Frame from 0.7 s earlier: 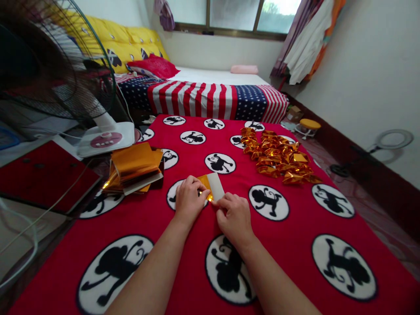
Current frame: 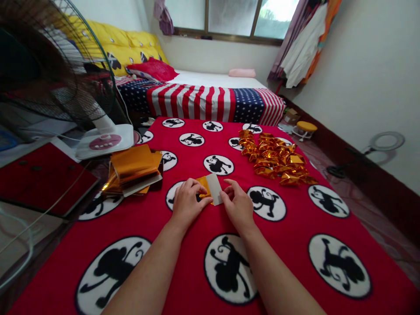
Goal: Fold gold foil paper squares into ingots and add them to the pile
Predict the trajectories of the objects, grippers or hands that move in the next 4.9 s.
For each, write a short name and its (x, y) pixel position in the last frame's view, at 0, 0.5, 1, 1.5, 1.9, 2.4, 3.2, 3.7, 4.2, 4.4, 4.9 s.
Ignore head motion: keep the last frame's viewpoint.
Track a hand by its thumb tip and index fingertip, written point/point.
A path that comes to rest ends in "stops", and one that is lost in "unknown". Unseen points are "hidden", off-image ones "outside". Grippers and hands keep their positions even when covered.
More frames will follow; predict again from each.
left hand: (211, 198)/(206, 194) (211, 197)/(209, 195) (211, 203)/(212, 201) stops
right hand: (224, 192)/(224, 181) (226, 203)/(217, 202) (226, 202)/(217, 201) (218, 203)/(215, 204) (217, 199)/(216, 199) (218, 197)/(218, 200) stops

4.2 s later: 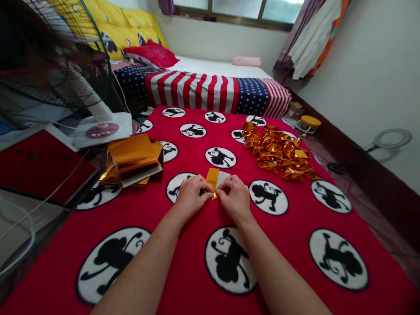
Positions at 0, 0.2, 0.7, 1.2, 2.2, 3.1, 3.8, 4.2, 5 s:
right hand: (220, 189)/(219, 192) (220, 189)/(219, 191) (220, 189)/(220, 192) (219, 188)/(220, 192) (220, 188)/(219, 192) (218, 200)/(215, 201) (216, 204)/(214, 209) (215, 204)/(212, 206) (229, 195)/(226, 193)

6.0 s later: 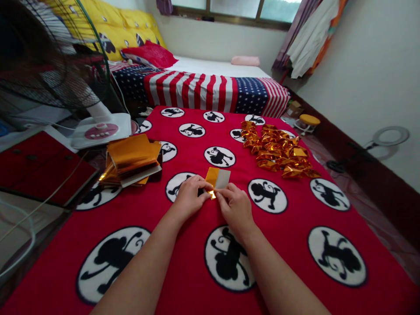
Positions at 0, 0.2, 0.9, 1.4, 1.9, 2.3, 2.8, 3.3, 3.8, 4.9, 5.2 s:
left hand: (209, 194)/(213, 191) (208, 193)/(214, 191) (210, 194)/(214, 191) (210, 194)/(214, 191) (210, 194)/(213, 191) (204, 195)/(213, 192) (212, 187)/(213, 189) (211, 185)/(212, 189) (213, 187)/(214, 187) stops

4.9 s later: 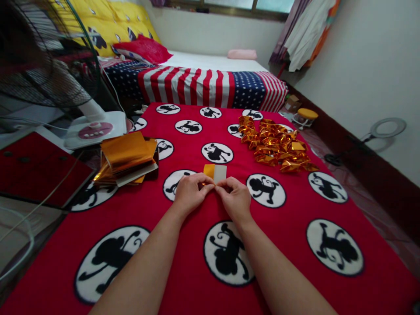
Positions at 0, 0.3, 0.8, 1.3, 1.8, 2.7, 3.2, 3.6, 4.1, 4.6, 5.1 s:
gold foil paper with white back: (215, 175) (214, 175) (216, 176) (215, 180) (214, 183) (220, 186) (202, 183) (206, 187) stops
left hand: (212, 185)/(214, 186) (213, 185)/(214, 186) (211, 186)/(213, 188) (204, 179)/(204, 173) (207, 185)/(207, 170) (215, 186)/(215, 169) (202, 174)/(198, 161) (206, 180)/(205, 164) (205, 173)/(207, 173) (200, 201)/(204, 205) (199, 199)/(201, 206)
right hand: (218, 186)/(216, 189) (217, 186)/(216, 189) (215, 189)/(216, 191) (213, 195)/(212, 196) (224, 189)/(218, 185) (231, 175)/(230, 174) (217, 195)/(210, 190) (219, 197)/(212, 199) (211, 204)/(206, 206) (212, 198)/(210, 201) (211, 196)/(210, 200)

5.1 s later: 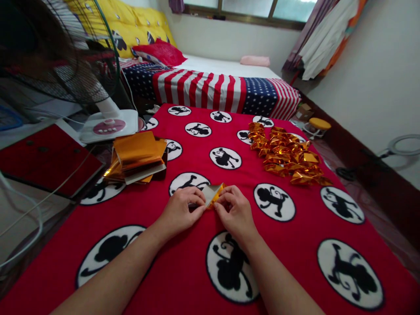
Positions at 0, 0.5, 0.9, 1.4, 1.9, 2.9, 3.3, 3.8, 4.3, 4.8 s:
gold foil paper with white back: (212, 194) (212, 195) (212, 195) (213, 195) (212, 194) (211, 194) (209, 196) (212, 202) (212, 204) (214, 205)
left hand: (205, 205)/(207, 212) (204, 205)/(204, 211) (210, 202)/(205, 207) (208, 205)/(205, 207) (209, 205)/(213, 204) (199, 203)/(214, 204) (198, 203)/(216, 203) (199, 208)/(218, 202) (208, 209)/(214, 206) (206, 210)/(216, 207)
right hand: (217, 203)/(216, 207) (217, 202)/(217, 207) (217, 202)/(218, 208) (216, 201)/(218, 207) (217, 201)/(219, 202) (223, 204)/(223, 194) (214, 209)/(213, 191) (228, 209)/(213, 194) (227, 210)/(215, 189) (229, 210)/(217, 191)

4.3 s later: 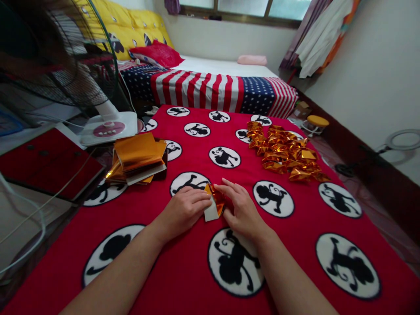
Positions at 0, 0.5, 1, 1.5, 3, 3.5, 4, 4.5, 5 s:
left hand: (208, 207)/(215, 204) (207, 208)/(216, 205) (206, 211)/(217, 204) (208, 212)/(217, 206) (217, 218)/(220, 217) (217, 209)/(218, 210) (217, 213)/(218, 211) (214, 213)/(216, 213) (214, 215)/(217, 212)
right hand: (228, 208)/(215, 187) (229, 208)/(216, 189) (228, 207)/(220, 205) (219, 208)/(217, 205) (227, 221)/(216, 207) (221, 218)/(215, 203) (221, 219)/(215, 203) (223, 217)/(216, 204) (220, 206)/(218, 205)

